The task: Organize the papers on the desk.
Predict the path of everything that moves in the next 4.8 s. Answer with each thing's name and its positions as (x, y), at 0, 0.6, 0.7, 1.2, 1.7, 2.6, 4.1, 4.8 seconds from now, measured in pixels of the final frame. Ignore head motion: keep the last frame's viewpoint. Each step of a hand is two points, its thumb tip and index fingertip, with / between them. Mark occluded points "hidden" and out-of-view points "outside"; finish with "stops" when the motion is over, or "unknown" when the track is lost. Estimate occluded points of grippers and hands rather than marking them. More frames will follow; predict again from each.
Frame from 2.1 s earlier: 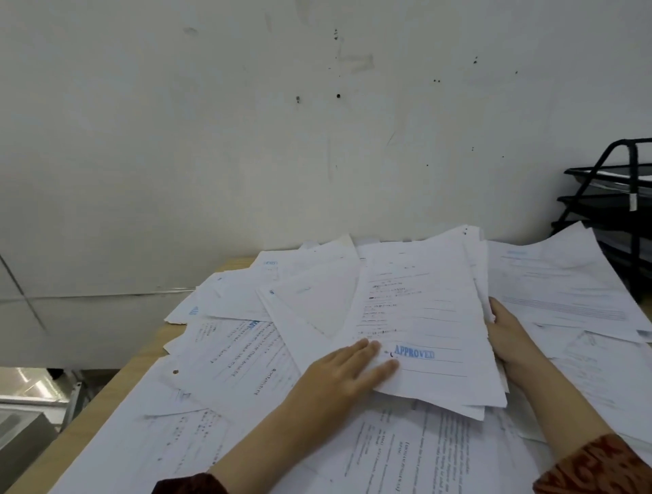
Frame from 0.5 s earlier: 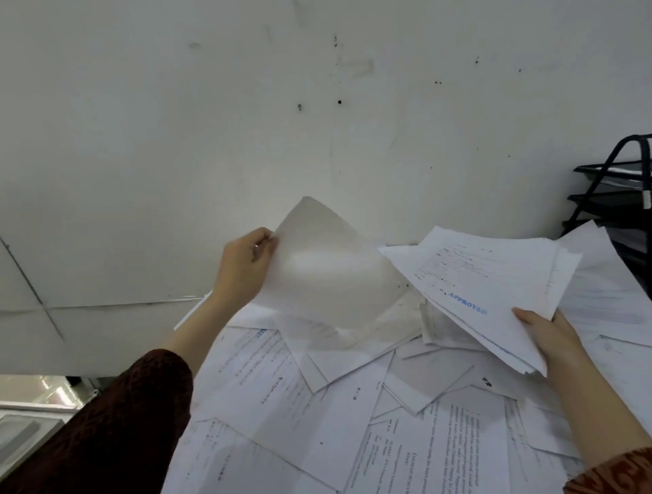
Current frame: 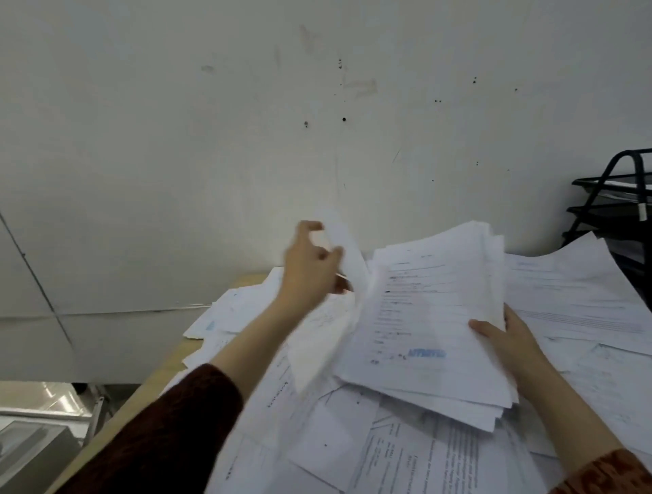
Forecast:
stack of white papers: (433, 321) (433, 350) (442, 350) (472, 316) (429, 341) (480, 317) (460, 322) (427, 327)
blank-backed sheet with faint stamp: (331, 300) (428, 345) (438, 347) (467, 314) (423, 336) hidden hidden hidden
handwritten sheet stamped LUNAS: hidden (336, 310) (336, 310) (341, 327) (323, 341) (480, 314) hidden hidden
sheet with two printed text blocks: hidden hidden hidden hidden hidden (323, 327) (459, 309) (421, 317)
off-white handwritten sheet: (339, 272) (339, 272) (339, 272) (339, 272) (339, 272) (339, 272) (332, 300) (332, 300)
left hand: (335, 248)/(326, 231) (371, 310)/(362, 292) (359, 349)/(339, 315) (289, 345)/(310, 338) (319, 299)/(325, 298) (353, 380)/(343, 345) (325, 332)/(318, 322) (348, 258)/(346, 271)
right hand: (470, 318)/(475, 299) (471, 327)/(468, 312) (484, 332)/(479, 314) (505, 327)/(516, 309) (465, 330)/(460, 312) (508, 323)/(518, 307) (492, 334)/(485, 314) (466, 329)/(462, 308)

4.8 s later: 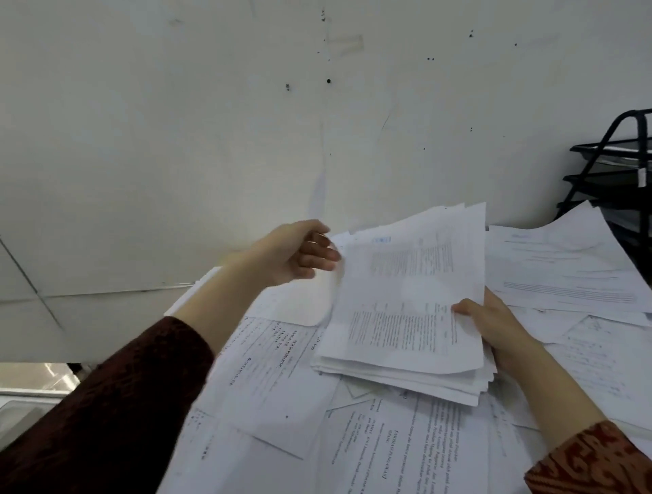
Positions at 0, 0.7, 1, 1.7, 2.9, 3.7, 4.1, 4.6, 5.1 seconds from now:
stack of white papers: (413, 300) (412, 315) (412, 321) (422, 326) (437, 298) (433, 302) (428, 301) (426, 306) (407, 323)
sheet with two printed text blocks: (407, 290) (461, 300) (407, 341) hidden hidden hidden hidden hidden hidden
off-white handwritten sheet: (314, 275) (382, 308) (378, 293) (405, 297) (425, 278) hidden hidden hidden hidden
handwritten sheet with two blue stamps: (258, 284) (258, 284) (258, 284) (258, 284) (365, 344) (431, 293) (422, 294) (422, 294) hidden
stamped form with corner hole: (270, 382) (270, 382) (270, 382) (270, 382) (270, 382) (270, 382) (244, 403) (275, 325) (396, 320)
left hand: (328, 230)/(325, 244) (324, 350)/(335, 302) (309, 312)/(303, 314) (429, 299)/(433, 306) (295, 291)/(302, 286) (317, 322)/(317, 298) (280, 322)/(277, 331) (253, 250)/(253, 255) (348, 268)/(338, 258)
right hand: (453, 302)/(449, 281) (453, 303)/(449, 288) (453, 305)/(448, 288) (440, 304)/(438, 290) (454, 308)/(445, 298) (469, 298)/(470, 283) (464, 304)/(467, 288) (453, 303)/(452, 289) (435, 315)/(436, 293)

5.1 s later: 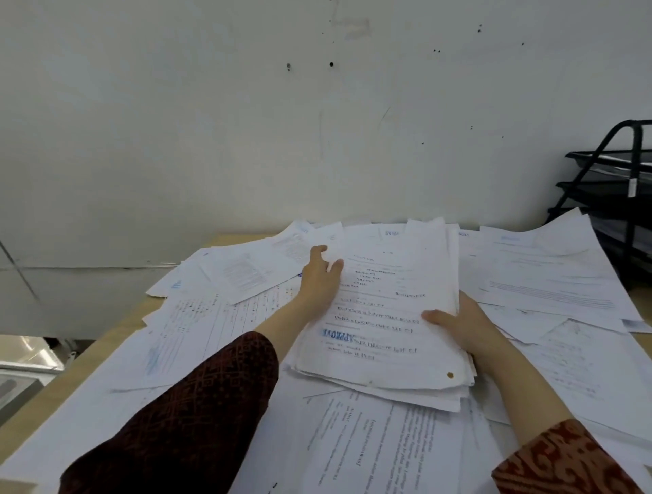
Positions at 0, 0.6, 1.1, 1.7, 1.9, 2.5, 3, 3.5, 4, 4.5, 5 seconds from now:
stack of white papers: (392, 316) (412, 294) (409, 297) (430, 283) (455, 278) (418, 292) (402, 312) (388, 320) (406, 307) (397, 323) (413, 334)
stamped form with corner hole: (382, 311) (410, 286) (408, 293) hidden hidden hidden hidden hidden hidden hidden hidden
sheet with two printed text blocks: (267, 263) (267, 260) (313, 255) (429, 276) (459, 270) (420, 281) hidden hidden hidden hidden hidden
lined handwritten form with blue stamp: (204, 336) (204, 336) (204, 336) (204, 336) (204, 336) (246, 264) (365, 323) (388, 309) (406, 296) (392, 311) hidden
two-column form with blue signature: hidden hidden (244, 277) (244, 277) (244, 277) (244, 277) (244, 277) (244, 277) (253, 275) (270, 255) (423, 349)
left hand: (338, 257)/(328, 247) (254, 288)/(252, 284) (336, 270)/(333, 281) (359, 311)/(352, 288) (321, 347)/(310, 307) (215, 255)/(212, 269) (406, 246)/(404, 264) (344, 289)/(352, 274) (240, 290)/(243, 296) (268, 214)/(266, 232) (390, 251)/(389, 258)
right hand: (420, 309)/(423, 288) (444, 300)/(449, 281) (442, 301)/(440, 286) (455, 295)/(459, 272) (478, 293)/(489, 273) (448, 296)/(454, 276) (423, 288)/(417, 270) (429, 299)/(425, 286) (445, 292)/(450, 282) (435, 310)/(432, 298) (464, 266)/(437, 273)

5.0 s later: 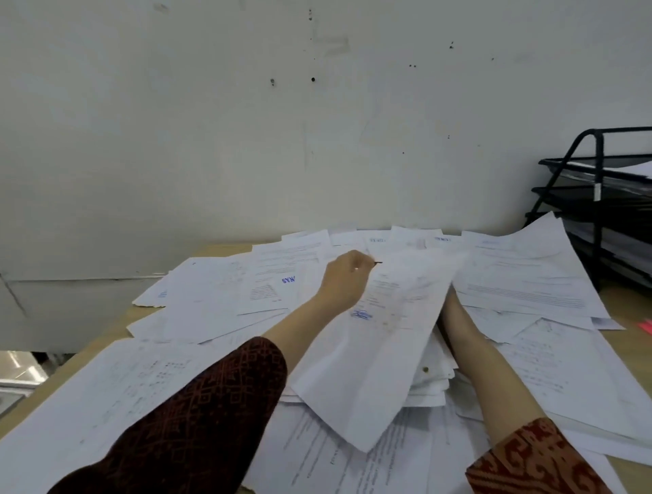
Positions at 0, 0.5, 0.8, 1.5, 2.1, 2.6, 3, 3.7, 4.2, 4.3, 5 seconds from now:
stack of white papers: (392, 336) (373, 342) (359, 295) (344, 260) (348, 266) (353, 258) (359, 268) (357, 267) (356, 272) (357, 272) (368, 296)
two-column form with blue signature: (372, 341) (362, 341) (351, 304) (268, 277) hidden hidden hidden hidden (300, 302) (289, 309) (228, 439)
left hand: (368, 256)/(370, 263) (330, 294)/(315, 278) (313, 252)/(271, 243) (283, 195)/(279, 184) (297, 225)/(288, 214) (299, 200)/(282, 194) (293, 228)/(281, 226) (309, 242)/(305, 229) (312, 239)/(301, 229) (307, 241)/(301, 230) (309, 277)/(305, 272)
right hand: (438, 269)/(415, 276) (403, 312)/(402, 294) (405, 286)/(406, 264) (427, 196)/(427, 176) (425, 250)/(428, 232) (416, 258)/(432, 236) (426, 254)/(449, 225) (319, 127)/(341, 22) (316, 140)/(325, 95) (380, 122)/(392, 52) (414, 282)/(411, 269)

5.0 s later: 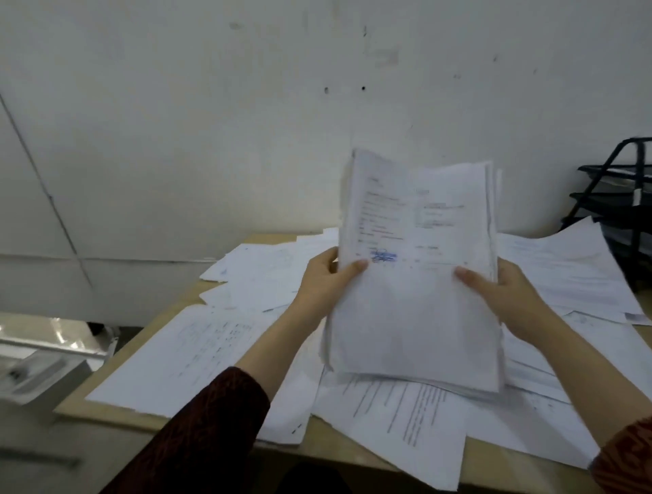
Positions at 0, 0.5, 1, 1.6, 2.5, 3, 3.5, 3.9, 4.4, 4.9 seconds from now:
stack of white papers: (416, 275) (437, 319) (456, 318) (434, 323) (454, 309) (450, 311) (451, 316) (462, 320) (449, 317) (438, 317)
two-column form with blue signature: (413, 275) (432, 315) (457, 303) hidden hidden hidden hidden hidden hidden hidden
worksheet with boxed handwriting: (209, 362) (209, 362) (361, 356) (431, 321) (451, 305) (448, 307) (451, 312) (464, 320) hidden hidden
printed contract page with blue stamp: hidden (326, 252) (326, 252) (326, 252) (329, 252) (325, 197) (359, 208) (398, 281) (435, 318) (435, 315)
left hand: (368, 255)/(361, 252) (320, 355)/(305, 338) (368, 247)/(375, 252) (385, 258)/(390, 266) (315, 268)/(305, 269) (306, 180)/(310, 186) (325, 101)/(328, 113) (459, 227)/(455, 237) (424, 252)/(413, 224) (385, 277)/(385, 269)
right hand: (456, 265)/(453, 256) (468, 306)/(471, 302) (474, 294)/(469, 296) (471, 306)/(468, 296) (493, 301)/(495, 290) (490, 303)/(493, 292) (490, 305)/(492, 296) (490, 305)/(494, 295) (484, 305)/(488, 289) (474, 299)/(476, 282)

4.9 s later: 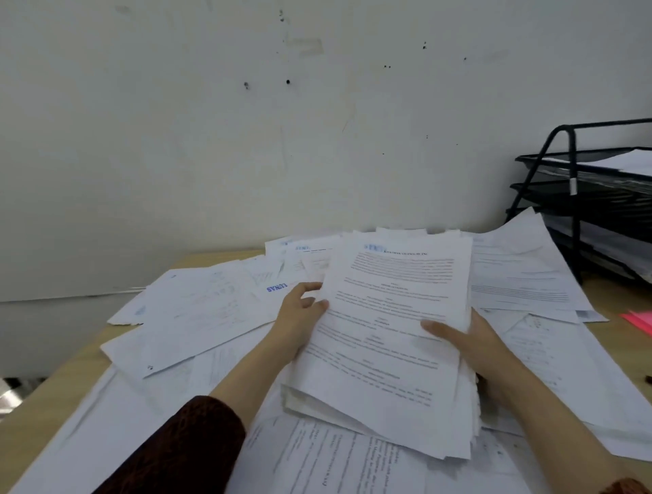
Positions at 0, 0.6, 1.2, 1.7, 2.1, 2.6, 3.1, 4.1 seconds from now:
stack of white papers: (387, 341) (386, 345) (408, 351) (402, 351) (388, 350) stops
printed contract page with blue stamp: (385, 336) (377, 337) (419, 288) (410, 284) hidden hidden hidden hidden
handwritten worksheet with corner mark: (204, 311) (175, 312) (313, 384) (331, 384) (371, 346) (374, 354) (372, 356) hidden
sheet with two printed text blocks: (235, 373) (235, 373) (235, 373) (235, 373) (235, 373) (237, 346) (225, 318) (361, 352)
left hand: (326, 299)/(326, 288) (237, 313)/(231, 311) (347, 265)/(359, 280) (305, 308)/(295, 315) (334, 287)/(334, 311) (230, 311)/(197, 314) (209, 297)/(215, 287) (337, 306)/(332, 305)
right hand: (423, 319)/(424, 296) (418, 339)/(415, 309) (409, 335)/(405, 309) (416, 327)/(413, 312) (417, 340)/(416, 314) (419, 337)/(416, 314) (418, 339)/(417, 315) (416, 321)/(413, 314)

